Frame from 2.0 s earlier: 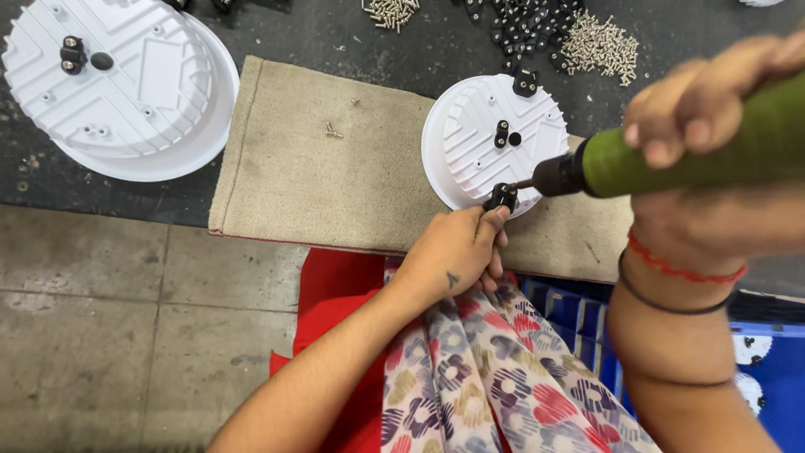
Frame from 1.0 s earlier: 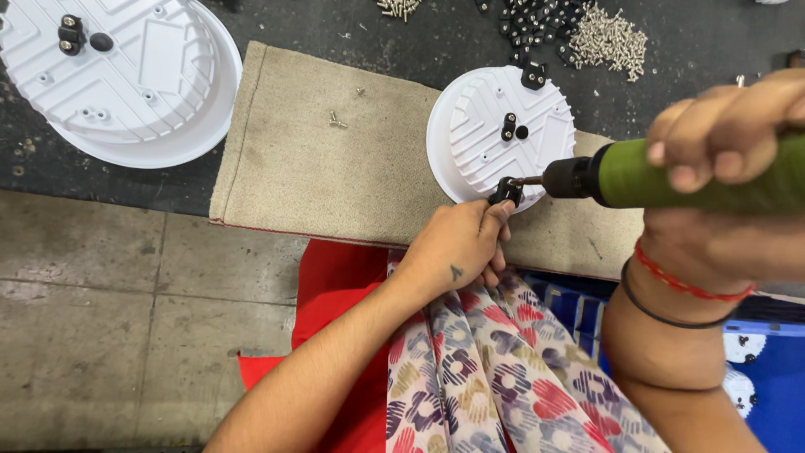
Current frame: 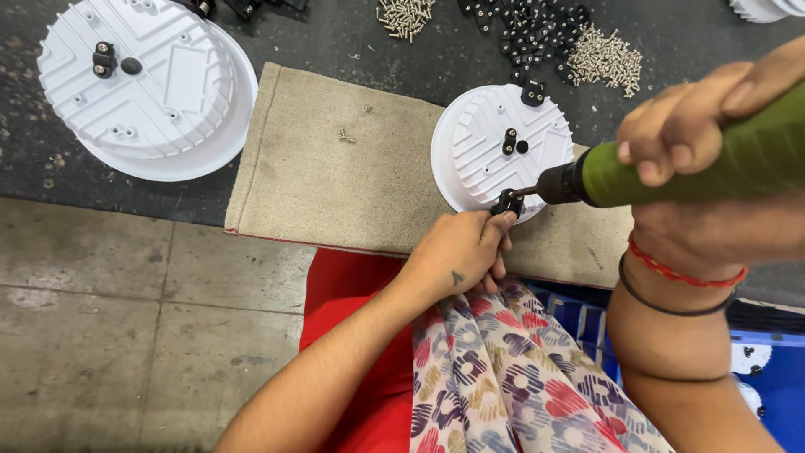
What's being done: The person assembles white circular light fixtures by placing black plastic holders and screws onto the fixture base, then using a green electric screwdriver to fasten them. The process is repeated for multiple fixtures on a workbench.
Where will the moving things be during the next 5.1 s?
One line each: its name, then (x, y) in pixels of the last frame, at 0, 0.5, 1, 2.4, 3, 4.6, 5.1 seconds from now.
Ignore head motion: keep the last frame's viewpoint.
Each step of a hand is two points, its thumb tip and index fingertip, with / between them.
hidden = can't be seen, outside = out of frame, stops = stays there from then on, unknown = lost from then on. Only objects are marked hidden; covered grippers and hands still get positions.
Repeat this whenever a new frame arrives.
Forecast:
green electric screwdriver: (667, 167) (679, 165) (669, 172) (736, 152) outside outside outside
white round light fixture: (502, 155) (502, 155) (502, 155) (502, 159) (544, 242) hidden hidden
white round light fixture: hidden hidden hidden hidden hidden outside (535, 109)
left hand: (508, 215)/(500, 255) (509, 215)/(500, 254) (510, 214)/(502, 253) (508, 212)/(485, 243) (505, 349)/(498, 338) outside (470, 15)/(505, 28)
right hand: outside/(732, 126) outside/(782, 135) outside/(761, 146) outside (628, 250)/(589, 218) outside unknown

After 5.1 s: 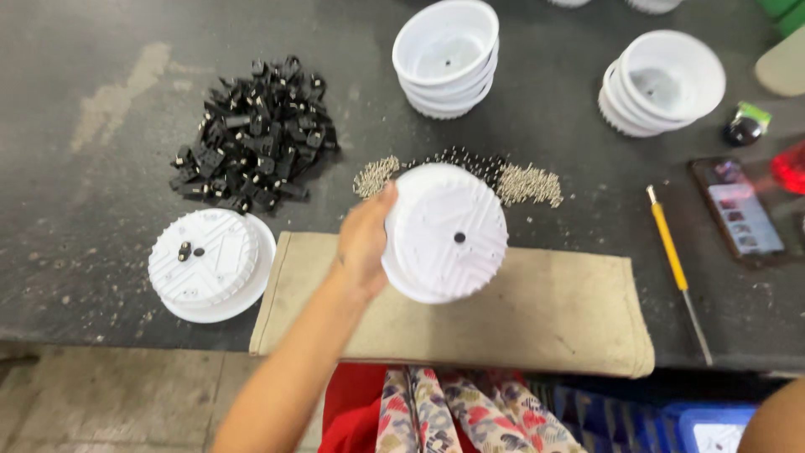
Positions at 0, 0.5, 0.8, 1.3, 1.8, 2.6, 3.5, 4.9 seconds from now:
green electric screwdriver: outside (708, 254) (613, 232) (547, 223) (535, 227) (499, 210) (576, 249) (532, 234)
white round light fixture: (444, 233) (453, 274) (457, 273) (458, 297) stops
small black cable clamp: hidden hidden hidden hidden hidden (435, 201) (459, 280) (458, 281)
left hand: (389, 184)/(420, 184) (487, 415)/(489, 390) (475, 329)/(456, 239) (483, 354)/(448, 271) (430, 202)/(447, 180) (432, 208)/(430, 203) (447, 297)/(457, 282) (432, 277)/(432, 250)

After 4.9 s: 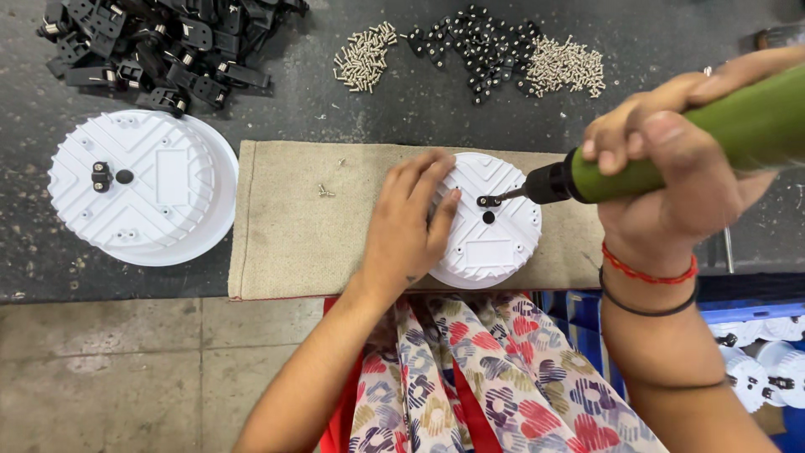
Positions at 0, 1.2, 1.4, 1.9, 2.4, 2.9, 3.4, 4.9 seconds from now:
green electric screwdriver: (667, 154) (687, 135) (704, 167) (685, 194) (670, 199) (671, 201) (663, 179) (696, 184)
white round light fixture: (481, 220) (473, 210) (467, 207) (452, 190) (467, 189) (465, 189) (466, 192) (462, 195)
small black cable clamp: (489, 201) (489, 190) stops
left hand: (456, 198)/(456, 163) (457, 167)/(472, 135) (516, 222)/(489, 136) (483, 254)/(471, 142) (501, 242)/(471, 155) (503, 243)/(471, 160) (503, 241)/(471, 162) (487, 225)/(469, 191)
right hand: (665, 117)/(705, 99) (723, 99)/(749, 81) (750, 147)/(779, 129) (688, 185)/(719, 171) (631, 190)/(672, 164) (610, 194)/(657, 156) (602, 186)/(647, 155) (722, 170)/(756, 143)

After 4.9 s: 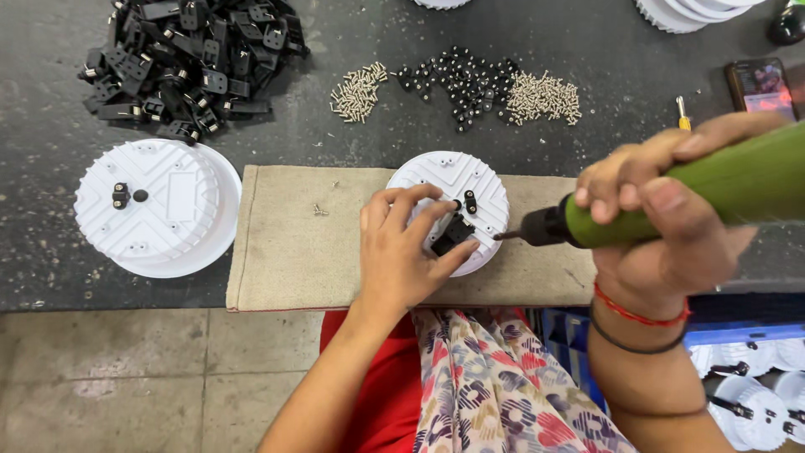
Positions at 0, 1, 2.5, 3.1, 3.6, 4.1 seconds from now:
green electric screwdriver: (667, 201) (633, 188) (630, 180) (705, 183) outside outside
black plastic spring clip holder: (452, 235) (452, 235) (453, 235) (468, 266) (477, 293) (478, 322)
left hand: (469, 241)/(451, 209) (473, 243)/(453, 222) (473, 240)/(452, 221) (469, 288)/(463, 252) (461, 306)/(475, 287) (469, 329)/(469, 316)
right hand: (663, 182)/(691, 157) (544, 187)/(588, 147) (547, 181)/(593, 145) (748, 221)/(704, 152) (482, 309)/(469, 292) (470, 359)/(488, 332)

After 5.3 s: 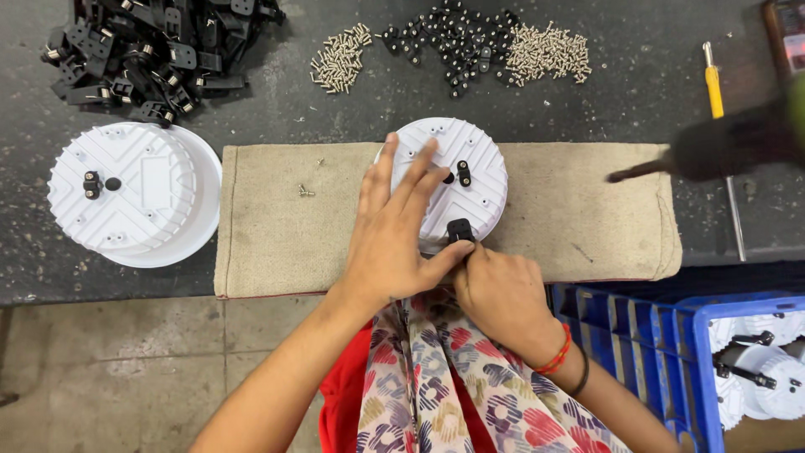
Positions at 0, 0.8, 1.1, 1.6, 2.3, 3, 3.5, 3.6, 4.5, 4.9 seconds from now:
left hand: (468, 245)/(445, 169) (462, 242)/(455, 212) (462, 241)/(455, 212) (466, 242)/(454, 217) (467, 239)/(456, 212) (468, 239)/(455, 214) (468, 241)/(454, 216) (469, 241)/(455, 216) (470, 240)/(440, 203) (471, 241)/(440, 207)
right hand: (461, 265)/(474, 266) (564, 125)/(557, 120) (552, 67)/(554, 64) (544, 82)/(542, 72) (485, 227)/(482, 213) (563, 131)/(554, 122) (538, 85)/(544, 76) (537, 84)/(541, 79) (471, 220)/(473, 210) (468, 213)/(469, 201)

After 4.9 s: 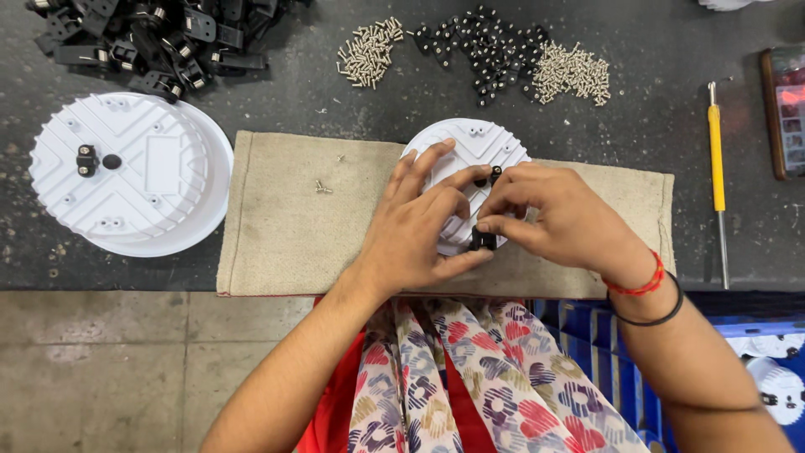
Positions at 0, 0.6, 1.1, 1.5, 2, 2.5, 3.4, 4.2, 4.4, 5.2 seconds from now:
green electric screwdriver: (788, 29) (788, 29) hidden hidden hidden hidden (668, 227) (661, 222) (657, 215) (667, 200)
left hand: (486, 255)/(459, 219) (484, 252)/(458, 219) (481, 253)/(456, 220) (478, 251)/(455, 218) (476, 250)/(455, 218) (481, 252)/(457, 218) (489, 251)/(461, 219) (491, 252)/(460, 219) (491, 252)/(462, 218) (501, 251)/(473, 206)
right hand: (486, 227)/(488, 215) (502, 240)/(490, 227) (498, 251)/(487, 232) (498, 253)/(485, 230) (498, 257)/(487, 234) unknown

